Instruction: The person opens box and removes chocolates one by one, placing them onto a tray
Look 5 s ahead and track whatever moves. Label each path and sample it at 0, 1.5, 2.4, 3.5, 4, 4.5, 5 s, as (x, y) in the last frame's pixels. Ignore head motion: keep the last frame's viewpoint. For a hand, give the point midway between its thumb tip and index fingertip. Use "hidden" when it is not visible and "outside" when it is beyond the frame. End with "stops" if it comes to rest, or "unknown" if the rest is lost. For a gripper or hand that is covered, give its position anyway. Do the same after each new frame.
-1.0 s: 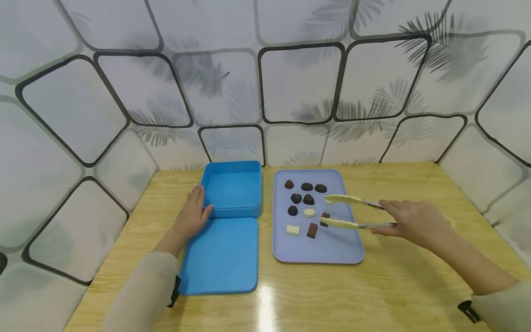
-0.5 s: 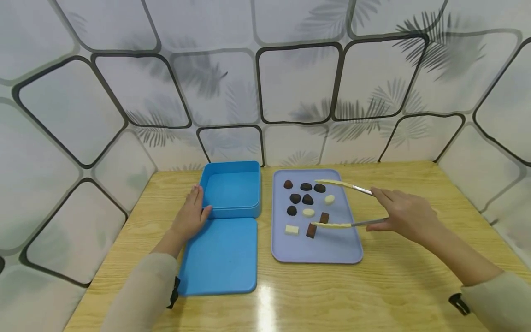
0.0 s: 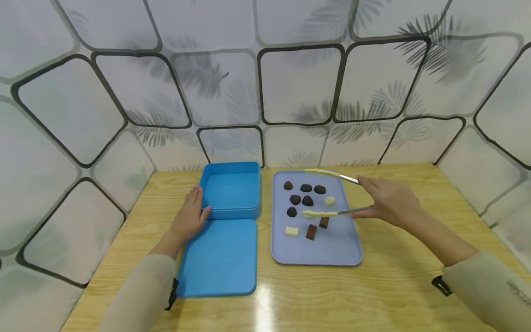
metal tongs with yellow tips: (355, 196) (254, 166) (251, 180) (234, 183) (240, 180) (248, 185) (248, 188)
right hand: (355, 198) (260, 164) (252, 180) (240, 189) (247, 186) (255, 191) (255, 196)

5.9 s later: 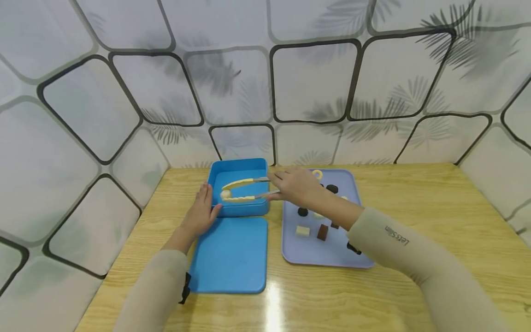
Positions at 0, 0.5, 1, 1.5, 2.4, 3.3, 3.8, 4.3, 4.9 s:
metal tongs with yellow tips: (265, 187) (291, 200) (338, 201) (390, 207) (401, 214) (406, 215) (422, 209) (436, 206) (444, 209)
round white chocolate: (226, 195) (240, 204) (281, 201) (329, 202) (350, 210) (348, 214) stops
right hand: (268, 188) (293, 200) (339, 203) (390, 210) (402, 219) (404, 222) (425, 217) (433, 218) (438, 221)

